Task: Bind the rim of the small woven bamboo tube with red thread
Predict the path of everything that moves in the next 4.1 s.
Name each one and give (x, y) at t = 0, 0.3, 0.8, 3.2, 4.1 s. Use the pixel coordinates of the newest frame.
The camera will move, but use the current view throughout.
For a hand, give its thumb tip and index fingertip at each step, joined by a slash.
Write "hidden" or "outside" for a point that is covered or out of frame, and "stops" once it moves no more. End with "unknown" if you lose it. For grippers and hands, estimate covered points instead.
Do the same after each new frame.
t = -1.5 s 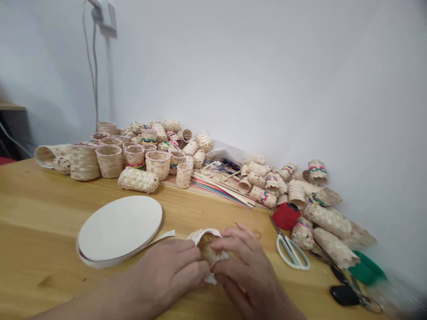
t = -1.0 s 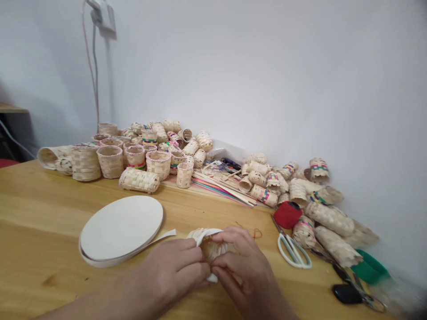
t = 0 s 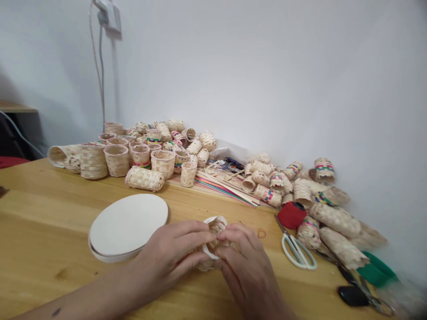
small woven bamboo tube with white rim: (213, 238) (212, 238) (212, 237) hidden (201, 222)
red thread with needle: (260, 234) (262, 234) (251, 234) (416, 273) (219, 236)
left hand: (209, 254)/(217, 250) (209, 250)/(211, 258) (205, 246)/(206, 256) unknown
right hand: (223, 253)/(211, 252) (231, 245)/(223, 241) (268, 221)/(259, 216) outside (222, 233)/(221, 245)

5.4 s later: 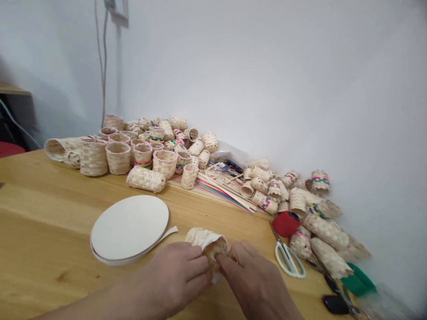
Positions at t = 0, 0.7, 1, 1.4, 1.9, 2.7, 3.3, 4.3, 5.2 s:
small woven bamboo tube with white rim: (209, 246) (210, 248) (209, 248) (211, 251) (213, 255) (214, 254) (219, 268) (210, 285) (207, 249)
red thread with needle: hidden hidden hidden hidden (224, 266) (214, 272) hidden hidden hidden
left hand: (215, 274)/(204, 287) (213, 272)/(205, 284) (216, 275)/(201, 288) (214, 277)/(209, 286) (212, 271)/(208, 281) (209, 272)/(212, 284) (205, 291)/(213, 306) (205, 283)/(210, 294) (204, 248)/(206, 258)
right hand: (228, 262)/(219, 265) (231, 256)/(227, 265) (229, 259)/(220, 268) (224, 250)/(220, 264) (232, 275)/(223, 273) (227, 269)/(219, 272) (232, 277)/(224, 290) (215, 273)/(216, 287) (211, 259)/(198, 266)

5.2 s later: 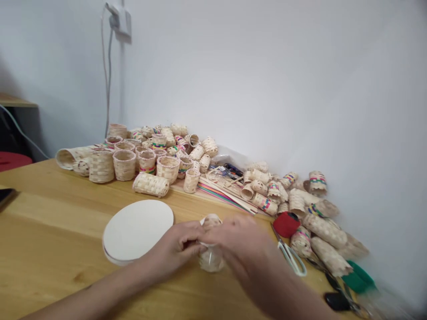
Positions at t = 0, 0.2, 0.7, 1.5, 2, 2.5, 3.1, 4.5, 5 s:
small woven bamboo tube with white rim: (211, 246) (207, 225) (209, 235) (200, 222) (199, 216) (214, 234) (215, 238) (210, 232) (211, 237)
red thread with needle: hidden hidden (222, 236) hidden hidden (226, 263) hidden (225, 253) hidden
left hand: (208, 245)/(210, 255) (201, 236)/(207, 242) (203, 237)/(207, 243) (196, 228)/(202, 234) (195, 227)/(201, 233) (209, 256)/(212, 264) (210, 259)/(209, 271) (206, 248)/(207, 255) (206, 255)/(204, 264)

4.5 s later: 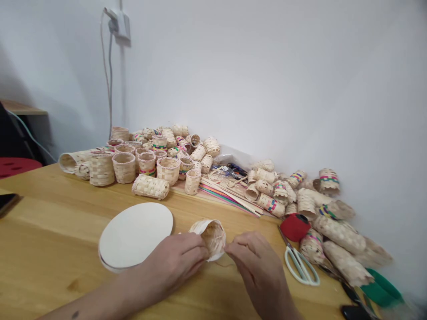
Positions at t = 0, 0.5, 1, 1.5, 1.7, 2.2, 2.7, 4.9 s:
small woven bamboo tube with white rim: (209, 238) (211, 244) (212, 245) (211, 244) (212, 245) (215, 252) (213, 249) (192, 214)
red thread with needle: (225, 264) hidden hidden hidden hidden hidden (225, 273) hidden
left hand: (204, 257)/(206, 264) (205, 264)/(204, 273) (205, 264)/(206, 275) (205, 262)/(205, 272) (205, 262)/(204, 272) (207, 270)/(211, 278) (205, 260)/(210, 267) (188, 222)/(192, 225)
right hand: (233, 251)/(225, 254) (231, 257)/(222, 263) (228, 255)/(220, 266) (225, 257)/(220, 266) (225, 256)/(220, 268) (218, 256)/(218, 272) (213, 251)/(209, 265) unknown

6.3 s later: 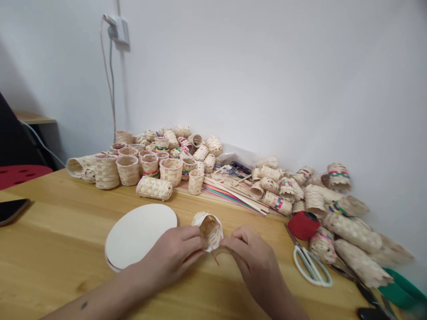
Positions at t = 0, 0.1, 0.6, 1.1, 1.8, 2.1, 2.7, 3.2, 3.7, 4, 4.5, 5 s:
small woven bamboo tube with white rim: (209, 231) (209, 231) (210, 233) (213, 241) (210, 286) (211, 285) (212, 278) (212, 277) (206, 261) (204, 235) (188, 211) (201, 221)
red thread with needle: (217, 256) (218, 255) (218, 258) (216, 264) (224, 293) (223, 288) (218, 284) (222, 281) (212, 279) (215, 272) (218, 261) (222, 251)
left hand: (206, 249)/(206, 254) (205, 249)/(206, 256) (206, 254)/(208, 259) (209, 261)/(214, 267) (212, 273)/(213, 280) (212, 271)/(213, 279) (213, 267)/(213, 272) (212, 267)/(216, 272) (205, 242)/(205, 250) (200, 238)/(201, 246) (189, 217)/(190, 224) (195, 235)/(208, 228)
right hand: (230, 244)/(220, 246) (230, 243)/(221, 249) (228, 245)/(219, 255) (227, 251)/(219, 259) (218, 266)/(218, 279) (218, 268)/(218, 281) (216, 266)/(217, 280) (224, 258)/(211, 253) (209, 246)/(208, 249) (192, 282)/(180, 287) unknown

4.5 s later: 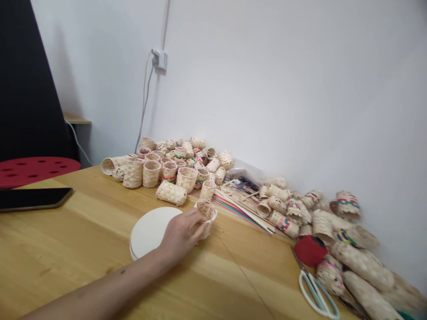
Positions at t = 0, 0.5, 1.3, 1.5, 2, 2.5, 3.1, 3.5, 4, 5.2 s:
small woven bamboo tube with white rim: (206, 218) (218, 227) (219, 235) (220, 235) (220, 236) (219, 239) (222, 246) (223, 249) stops
red thread with needle: (233, 265) (236, 257) (227, 252) (226, 252) (225, 253) (223, 255) (222, 259) (224, 261) stops
left hand: (206, 223)/(207, 230) (213, 239)/(224, 234) (216, 243)/(224, 246) (216, 244)/(225, 243) (214, 243)/(222, 247) (215, 244)/(220, 237) (216, 238)/(214, 240) (218, 242)/(216, 243) (219, 243)/(216, 245) (219, 244)/(217, 247)

